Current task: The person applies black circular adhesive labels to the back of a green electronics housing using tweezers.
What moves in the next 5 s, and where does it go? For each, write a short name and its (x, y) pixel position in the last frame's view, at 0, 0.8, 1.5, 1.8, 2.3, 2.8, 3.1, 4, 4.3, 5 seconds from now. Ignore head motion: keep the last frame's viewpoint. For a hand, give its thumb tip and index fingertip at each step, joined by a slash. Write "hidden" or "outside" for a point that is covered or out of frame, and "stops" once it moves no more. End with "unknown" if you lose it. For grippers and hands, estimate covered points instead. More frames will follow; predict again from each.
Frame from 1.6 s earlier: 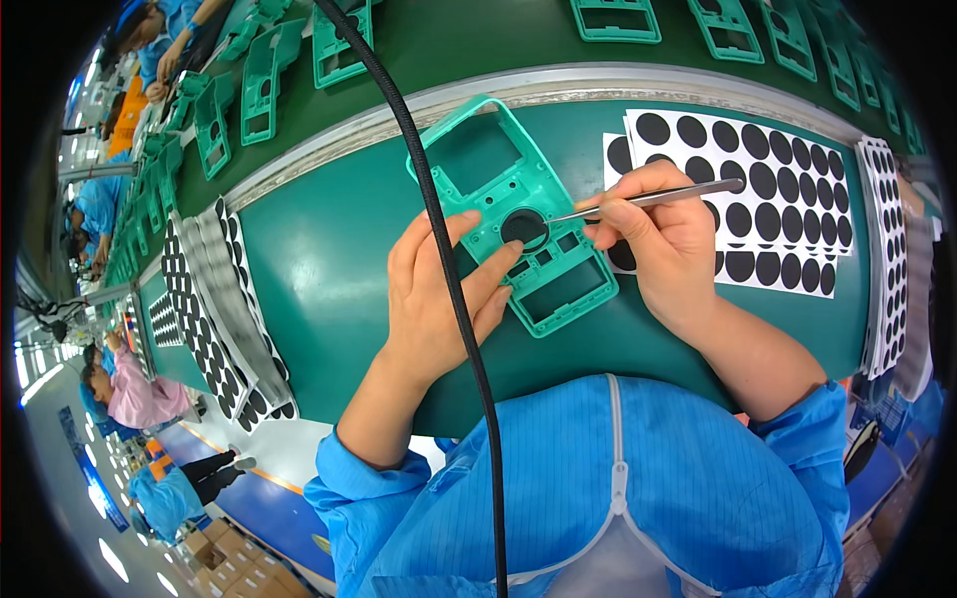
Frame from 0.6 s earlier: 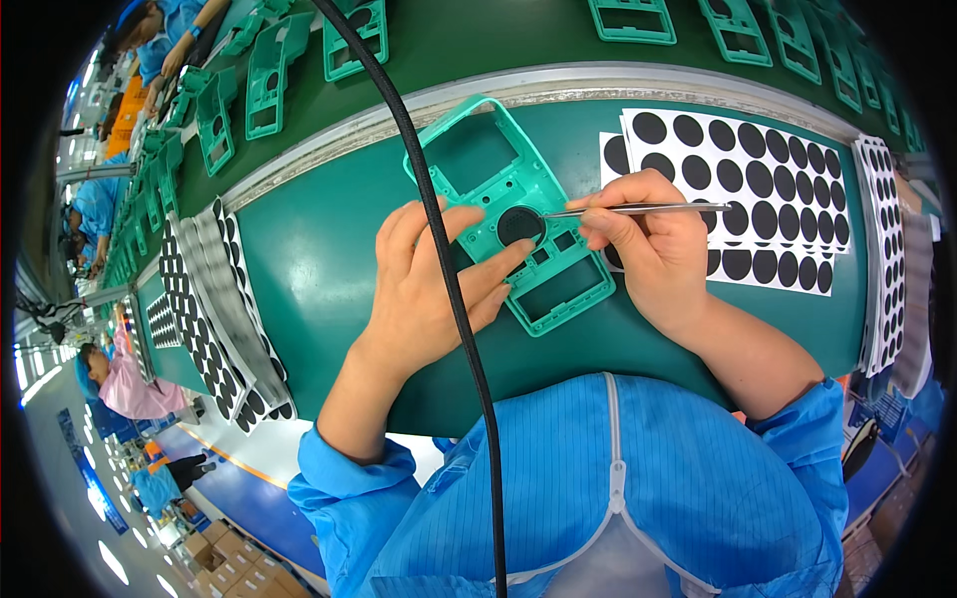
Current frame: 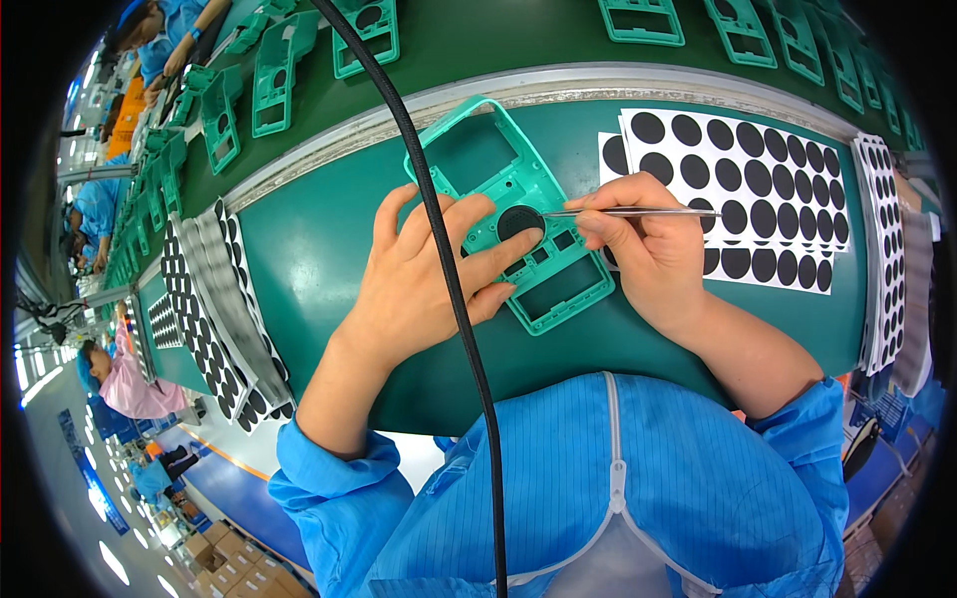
metal tweezers: (634, 212) (617, 285) (626, 249) (781, 183) (798, 158) (808, 169) (813, 173) (825, 182) (825, 164) (841, 184)
green plastic housing: (510, 218) (504, 218) (515, 203) (530, 42) outside stops
green plastic housing: (277, 81) (277, 81) (277, 81) (277, 81) (277, 81) (277, 81) (277, 81) (277, 81) (277, 81) (386, 107)
black adhesive ring: (520, 226) (516, 227) (525, 213) (530, 44) outside stops
black adhesive ring: hidden hidden hidden hidden hidden hidden hidden (766, 208) (743, 204) (660, 195)
left hand: (495, 290)/(527, 244) (493, 289)/(529, 228) (477, 230)/(440, 167) (485, 57)/(460, 10) (643, 157)/(660, 122) (729, 236)/(744, 186) (744, 230)/(744, 178) (753, 219)/(736, 141) (576, 73)/(522, 23) (388, 131)/(322, 84)
right hand: (584, 216)/(580, 216) (569, 256)/(568, 246) (572, 242)/(574, 222) (739, 164)/(741, 149) (780, 144)/(774, 141) (791, 155)/(786, 162) (792, 159)/(789, 161) (817, 175)/(819, 183) (814, 153)/(814, 160) (827, 168)/(825, 170)

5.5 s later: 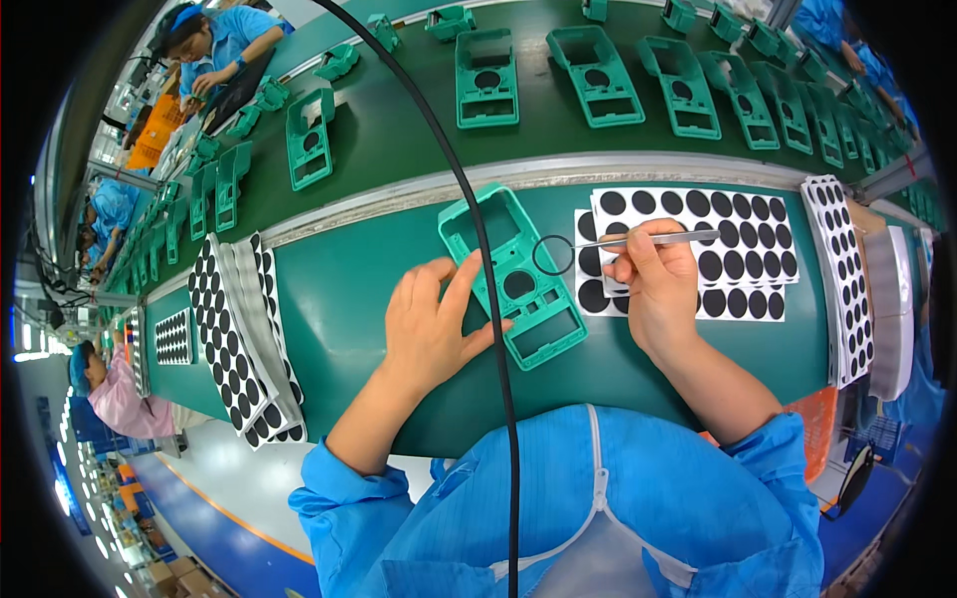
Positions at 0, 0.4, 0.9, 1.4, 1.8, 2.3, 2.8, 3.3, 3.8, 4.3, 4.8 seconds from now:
metal tweezers: (648, 241) (613, 271) (609, 270) (606, 270) (605, 273) (603, 276) stops
black adhesive ring: (553, 254) (521, 289) stops
left hand: (488, 319)/(469, 247) (509, 338)/(490, 299) (508, 335)/(492, 296) (505, 336)/(498, 297) (501, 341)/(510, 309) (503, 339)/(516, 307) (503, 336)/(522, 304) (501, 337)/(520, 303) (506, 338)/(522, 301) stops
right hand: (637, 233)/(635, 235) (593, 268)/(594, 267) (582, 269)/(584, 268) (579, 271)/(581, 269) (574, 273)/(574, 272) (570, 277)/(568, 275) stops

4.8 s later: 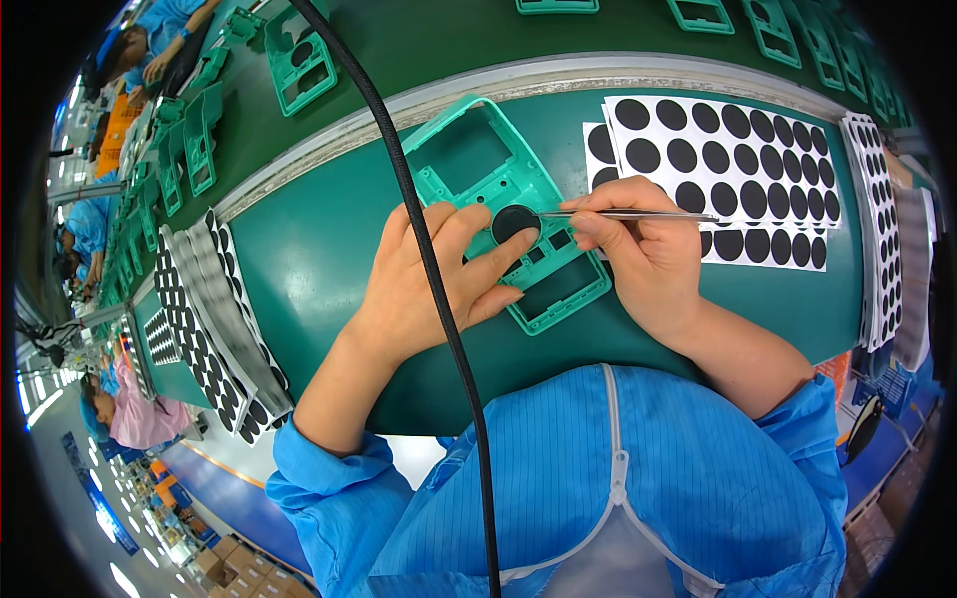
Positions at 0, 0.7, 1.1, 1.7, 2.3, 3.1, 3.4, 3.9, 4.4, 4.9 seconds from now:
metal tweezers: (628, 215) (622, 241) (623, 260) (616, 254) (686, 227) (668, 203) (664, 212) (638, 246) (617, 287) (627, 288)
green plastic housing: (507, 217) (506, 217) (508, 220) (520, 202) (514, 197) (480, 186) (482, 184) (493, 184) (269, 188) outside
black adhesive ring: (516, 227) (517, 227) (519, 228) (522, 217) (525, 204) (483, 191) (486, 189) (491, 186) (278, 195) (494, 0)
left hand: (513, 293)/(525, 241) (507, 293)/(513, 220) (504, 290)/(513, 218) (528, 285)/(512, 235) (516, 244)/(507, 206) (434, 216)/(392, 175) (459, 215)/(419, 169) (461, 208)/(422, 169) (262, 238)/(220, 217) (452, 14)/outside
right hand: (581, 215)/(578, 212) (568, 234)/(577, 220) (567, 247)/(576, 234) (568, 261)/(564, 243) (620, 225)/(619, 218) (636, 182)/(624, 159) (625, 189)/(616, 167) (606, 224)/(596, 228) (586, 239)/(569, 237) (586, 249)/(594, 217)

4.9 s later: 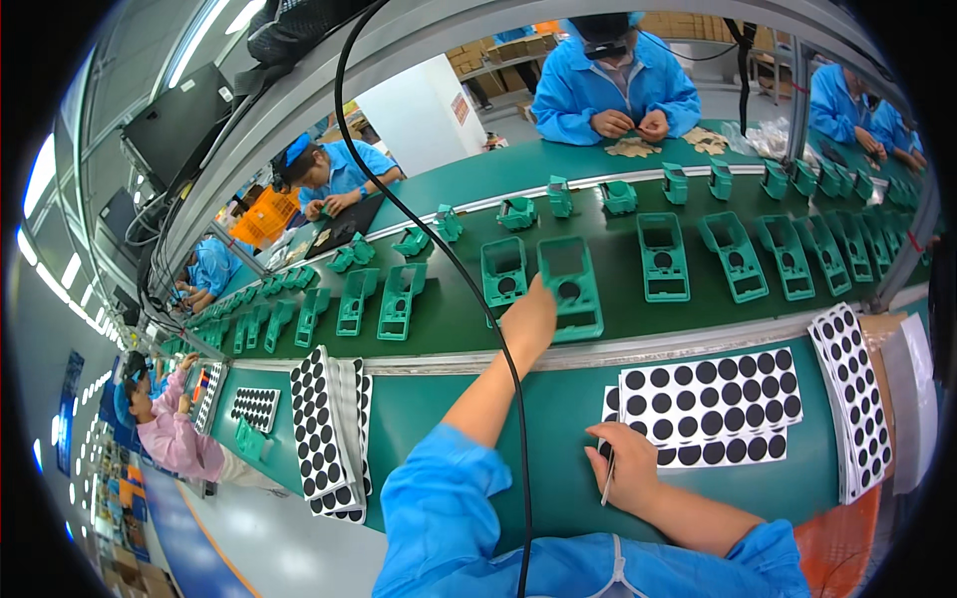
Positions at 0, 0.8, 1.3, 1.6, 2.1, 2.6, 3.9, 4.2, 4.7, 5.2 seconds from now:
metal tweezers: (609, 475) (612, 461) (604, 459) (634, 449) (755, 387) (737, 374) (748, 385) hidden hidden hidden
green plastic housing: (570, 289) (570, 263) stops
green plastic housing: (250, 440) (250, 440) (250, 440) (250, 440) (250, 440) (250, 440) (250, 440) (250, 440) (250, 440) (312, 455)
black adhesive ring: (570, 290) (566, 263) stops
left hand: (544, 297)/(533, 277) (541, 461)/(540, 435) (540, 462)/(537, 431) (557, 474)/(563, 452) (367, 376)/(360, 355) (676, 456)/(694, 414) (674, 457)/(683, 402) (717, 451)/(714, 388) (388, 431)/(371, 419) (289, 458)/(289, 436)
right hand: (589, 453)/(592, 433) (593, 447)/(586, 442) (590, 445)/(583, 441) (620, 435)/(615, 423) (748, 369)/(727, 368) (726, 371)/(730, 367) (731, 396)/(739, 395) (802, 379)/(797, 369) (798, 362)/(795, 354) (798, 366)/(801, 364)

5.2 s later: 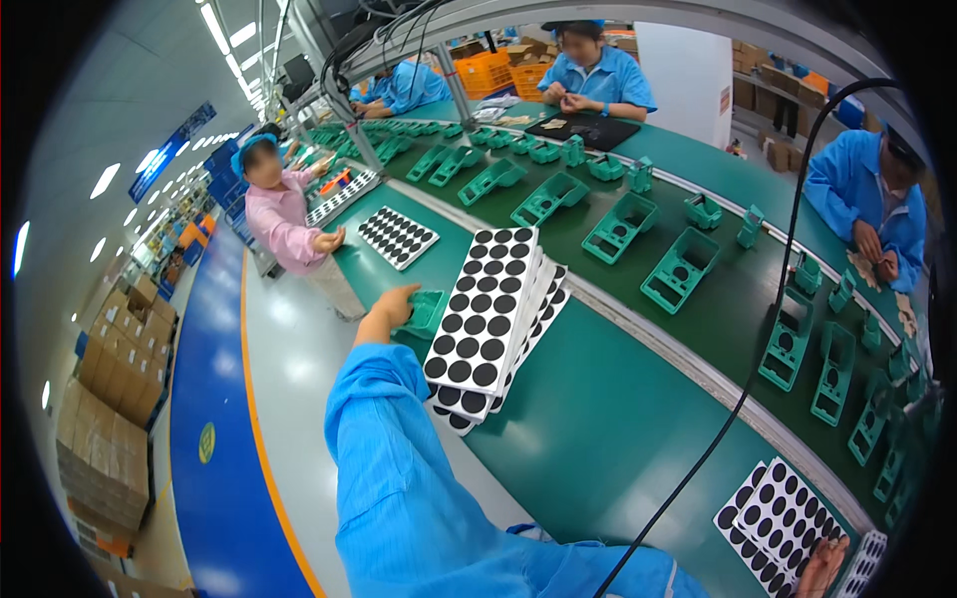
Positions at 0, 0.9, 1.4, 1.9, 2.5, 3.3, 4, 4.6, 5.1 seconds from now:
metal tweezers: hidden (822, 561) (824, 557) (825, 554) (837, 541) (794, 465) (803, 461) (758, 473) (753, 474)
green plastic housing: (423, 312) (470, 246) (626, 279) (771, 322) (796, 346) stops
green plastic housing: (680, 272) (680, 272) (680, 272) (680, 272) (680, 272) (666, 283) (632, 405) (657, 442) (661, 451)
black adhesive ring: hidden hidden hidden hidden hidden (764, 466) (760, 443) (710, 442) (708, 439)
left hand: (402, 305)/(416, 283) (435, 252)/(434, 231) (574, 287)/(576, 259) (743, 314)/(745, 294) (735, 400)/(746, 375) (676, 278)/(672, 255) (667, 420)/(684, 379) (665, 464)/(702, 422) (668, 466)/(694, 427)
right hand: (837, 552)/(840, 553) (843, 548)/(851, 535) (837, 548)/(837, 545) (833, 551)/(832, 551) (840, 532)/(840, 535) (806, 463)/(807, 464) (800, 456)/(801, 453) (753, 464)/(755, 462) (743, 465)/(747, 462)

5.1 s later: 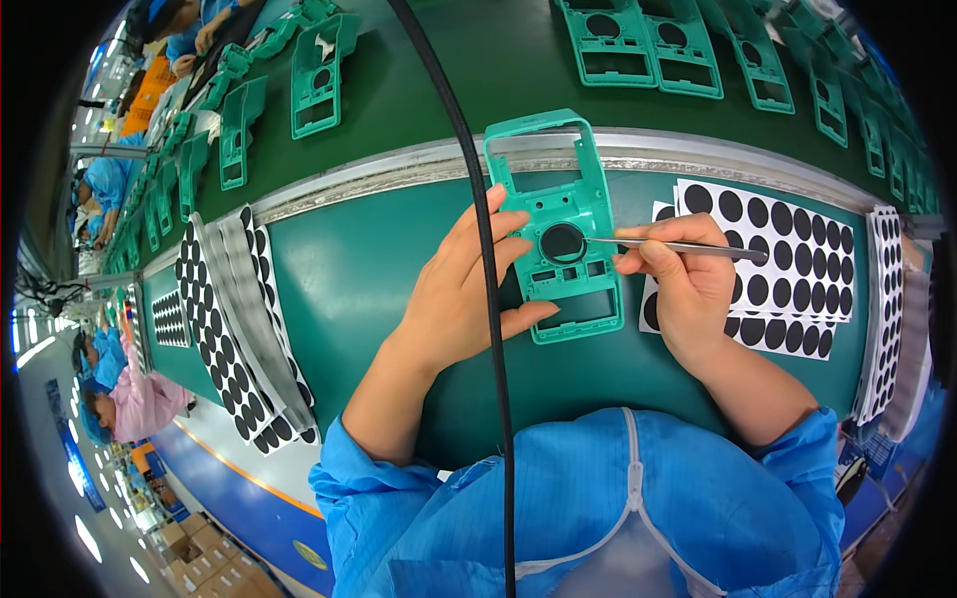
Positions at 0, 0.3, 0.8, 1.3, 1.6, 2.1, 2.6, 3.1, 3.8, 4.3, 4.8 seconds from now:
metal tweezers: (677, 248) (678, 249) (672, 249) (674, 258) (674, 264) (672, 266) (668, 270) (669, 270) (667, 267) (657, 287) (646, 305)
left hand: (543, 307)/(527, 245) (546, 306)/(530, 247) (540, 310)/(548, 260) (541, 307)/(546, 262) (541, 309)/(548, 262) (541, 308)/(550, 263) (546, 305)/(558, 261) (549, 305)/(559, 260) (545, 301)/(565, 256) stops
right hand: (649, 243)/(654, 235) (650, 246)/(652, 237) (643, 248)/(646, 240) (644, 258)/(648, 246) (642, 262)/(646, 249) (638, 260)/(635, 249) (627, 263)/(628, 250) (626, 261)/(623, 248) (623, 254)/(625, 248) (614, 266)/(617, 258) (603, 276)/(611, 265)

